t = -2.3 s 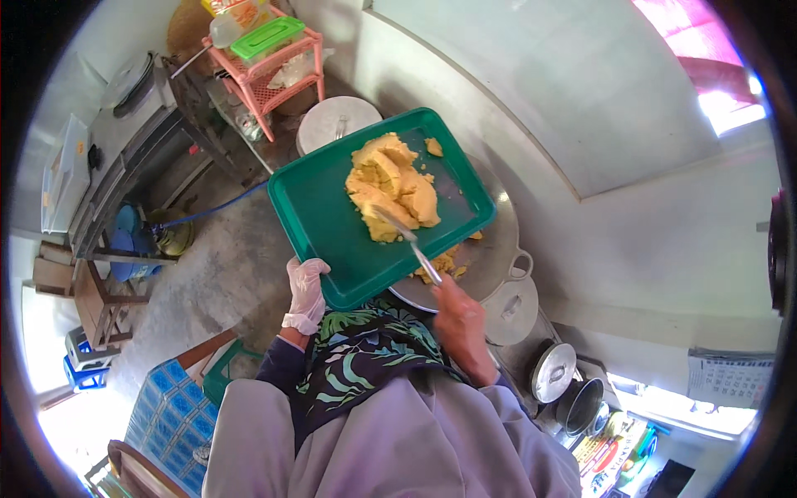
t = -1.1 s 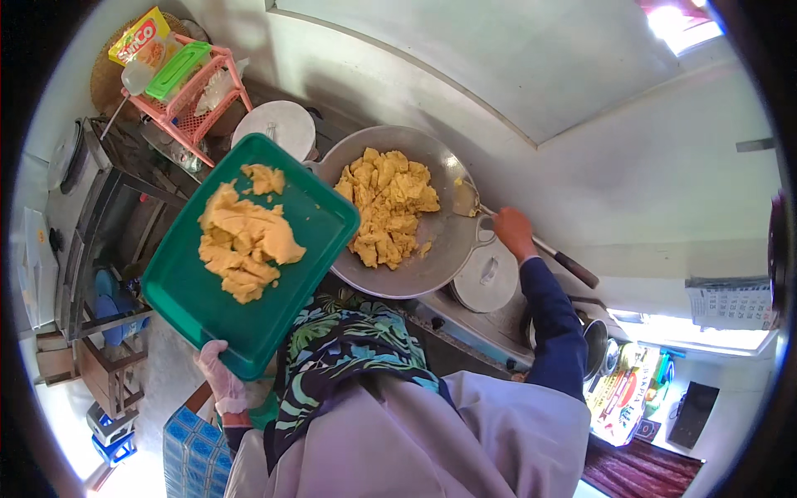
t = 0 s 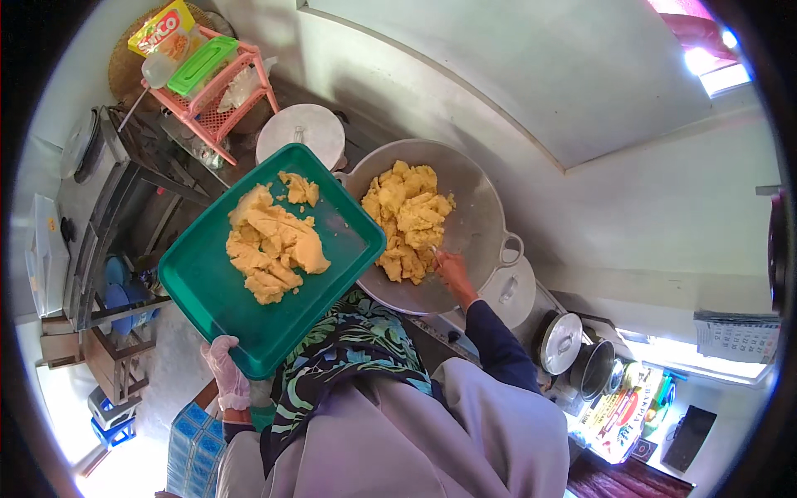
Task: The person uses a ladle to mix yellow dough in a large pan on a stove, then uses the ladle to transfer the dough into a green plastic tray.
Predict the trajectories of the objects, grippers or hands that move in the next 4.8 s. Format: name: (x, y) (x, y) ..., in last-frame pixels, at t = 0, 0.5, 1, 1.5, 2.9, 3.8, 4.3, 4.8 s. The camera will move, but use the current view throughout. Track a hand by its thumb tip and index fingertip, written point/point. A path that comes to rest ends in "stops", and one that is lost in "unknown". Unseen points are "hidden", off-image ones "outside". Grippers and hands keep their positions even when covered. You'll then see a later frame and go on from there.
green plastic tray: (271, 259) (341, 252) (361, 253) (357, 263) (366, 430) (321, 314) (322, 304) (335, 296)
long metal ladle with wooden handle: (437, 253) (489, 263) (511, 230) (474, 204) (473, 409) (372, 263) (337, 299) (328, 305)
yellow dough: (407, 218) (455, 225) (442, 224) (431, 223) stops
left hand: (226, 342)/(223, 338) (280, 317)/(287, 322) (310, 321)/(311, 308) (337, 365)/(333, 346) outside (307, 382)/(305, 377) (310, 360)/(308, 357) (333, 358)/(342, 356)
right hand: (438, 251)/(438, 265) (489, 273)/(489, 274) (508, 248)/(505, 254) (463, 215)/(464, 210) (467, 428)/(471, 416) (376, 282)/(385, 276) (353, 311)/(355, 303) (332, 319)/(335, 312)

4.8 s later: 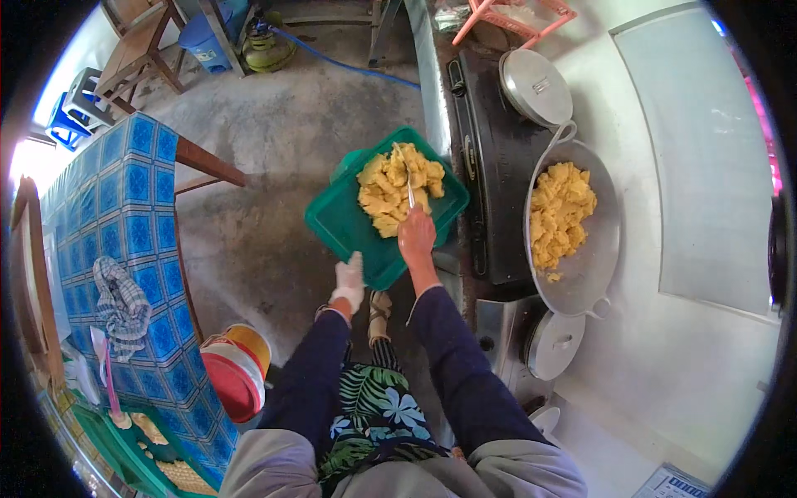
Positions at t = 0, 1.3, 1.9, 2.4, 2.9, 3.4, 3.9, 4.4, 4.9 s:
long metal ladle with wooden handle: (411, 200) (604, 292) (576, 262) (575, 251) (555, 288) (581, 305) (419, 233) (418, 235) (425, 228)
yellow dough: (560, 213) (560, 213) (571, 201) (572, 200) (562, 206) (581, 199) (558, 195) stops
left hand: (353, 252)/(353, 259) (434, 226)/(428, 221) (482, 185)/(468, 161) (492, 204)/(470, 183) (428, 212)/(410, 189) (295, 241)/(282, 227) (242, 268)/(240, 254) (235, 273)/(233, 263) (214, 275)/(218, 268)
right hand: (406, 213)/(409, 211) (605, 300)/(605, 300) (577, 263)/(578, 269) (577, 257)/(578, 257) (560, 293)/(559, 300) (582, 314)/(574, 317) (411, 247)/(427, 231) (415, 241)/(423, 236) (418, 237)/(422, 236)

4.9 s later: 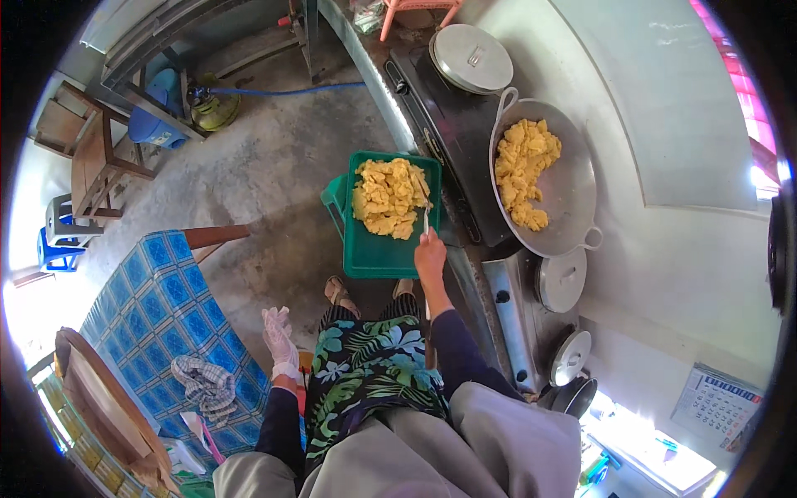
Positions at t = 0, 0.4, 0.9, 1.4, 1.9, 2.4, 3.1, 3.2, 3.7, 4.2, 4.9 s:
long metal ladle with wooden handle: (427, 223) (430, 214) (401, 220) (423, 207) (430, 211) (395, 202) (380, 207) (378, 201) (404, 239) (415, 216) (437, 236)
left hand: (269, 314)/(269, 307) (273, 311)/(269, 306) (276, 317)/(276, 309) (273, 314)/(270, 310) (274, 316)/(270, 313) (273, 322)/(275, 316) (272, 326)/(271, 320) (273, 327)/(272, 321) (278, 319)/(279, 312) (336, 287)/(343, 291) (343, 268)/(354, 271)
right hand: (424, 233)/(427, 229) (429, 217)/(431, 216) (399, 231)/(402, 225) (420, 212)/(421, 213) (430, 217)/(434, 216) (393, 207)/(393, 212) (378, 207)/(377, 214) (378, 201)/(377, 209) (403, 244)/(403, 252) (415, 226)/(416, 228) (433, 239)/(431, 243)

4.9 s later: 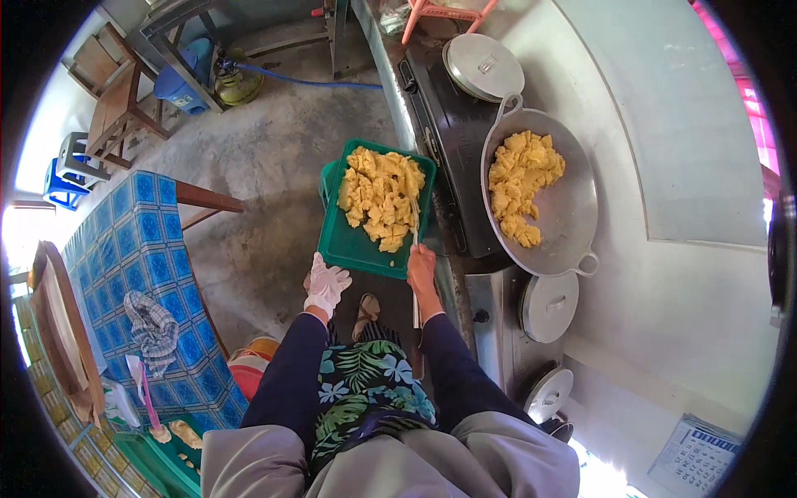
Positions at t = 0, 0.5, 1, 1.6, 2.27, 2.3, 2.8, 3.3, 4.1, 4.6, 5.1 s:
long metal ladle with wooden handle: (416, 238) (403, 212) (359, 220) (350, 209) (351, 240) (349, 242) (385, 238) (450, 266) (530, 233) (540, 229) (568, 188)
left hand: (313, 254)/(327, 262) (308, 256)/(316, 266) (306, 252)/(322, 265) (308, 249)/(324, 261) (308, 245)/(328, 259) (306, 246)/(326, 261) (304, 246)/(317, 265) (296, 243)/(311, 258) (264, 356)/(271, 357) (289, 353)/(293, 356) (282, 366)/(282, 364)
right hand: (411, 240)/(409, 245) (397, 219)/(397, 222) (362, 227)/(359, 238) (351, 209)/(345, 217) (350, 242)/(348, 246) (350, 244)/(348, 249) (382, 243)/(377, 250) (451, 279)/(444, 284) (530, 236)/(529, 242) (541, 229)/(543, 227) (568, 191)/(567, 188)

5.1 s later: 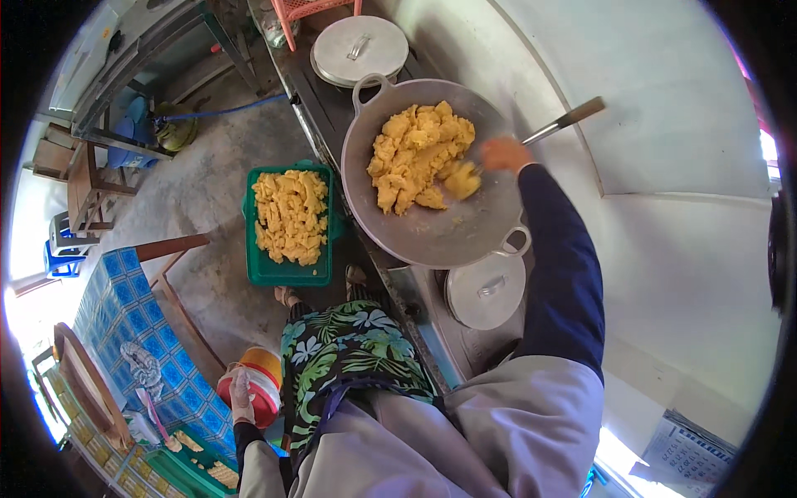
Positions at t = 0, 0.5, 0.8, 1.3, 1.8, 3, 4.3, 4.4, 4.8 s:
long metal ladle with wooden handle: (496, 157) (494, 185) (526, 154) (504, 189) (480, 192) (465, 210) (444, 227) (464, 250) (439, 206)
yellow dough: (418, 156) (421, 158) (422, 158) (419, 160) (420, 161) (421, 162) (413, 167) (405, 168) (428, 152)
left hand: (242, 371)/(245, 369) (249, 369)/(255, 368) (248, 373)/(254, 372) (261, 379)/(268, 382) (262, 377)/(268, 376) (253, 373)/(259, 374) (252, 372)/(258, 375) (250, 372)/(256, 375) (222, 351)/(229, 355)
right hand: (496, 161)/(496, 157) (492, 180)/(493, 178) (511, 159)/(512, 157) (496, 190)/(498, 189) (476, 205)/(478, 201) (455, 214)/(464, 219) (439, 238)/(449, 239) (453, 245)/(464, 251) (427, 205)/(429, 196)

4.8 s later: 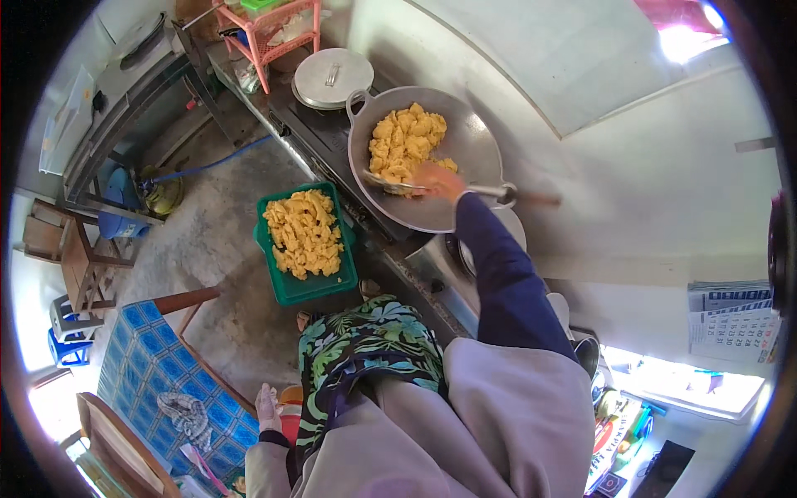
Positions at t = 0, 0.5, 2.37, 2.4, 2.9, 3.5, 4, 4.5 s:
long metal ladle with wooden handle: (426, 188) (479, 186) (457, 173) (456, 176) (452, 198) (425, 165) (435, 169) (468, 186)
yellow dough: (406, 144) (401, 153) stops
left hand: (264, 389)/(271, 392) (277, 405)/(287, 409) (312, 407)/(316, 407) (312, 408)/(317, 409) (297, 390)/(302, 396) (306, 403)/(311, 406) (315, 403)/(319, 408) (302, 393)/(303, 389)
right hand: (417, 189)/(415, 183) (466, 178)/(469, 176) (455, 175)/(455, 174) (455, 178)/(455, 177) (453, 204)/(448, 196) (426, 172)/(421, 170) (434, 172)/(431, 171) (473, 191)/(470, 183)

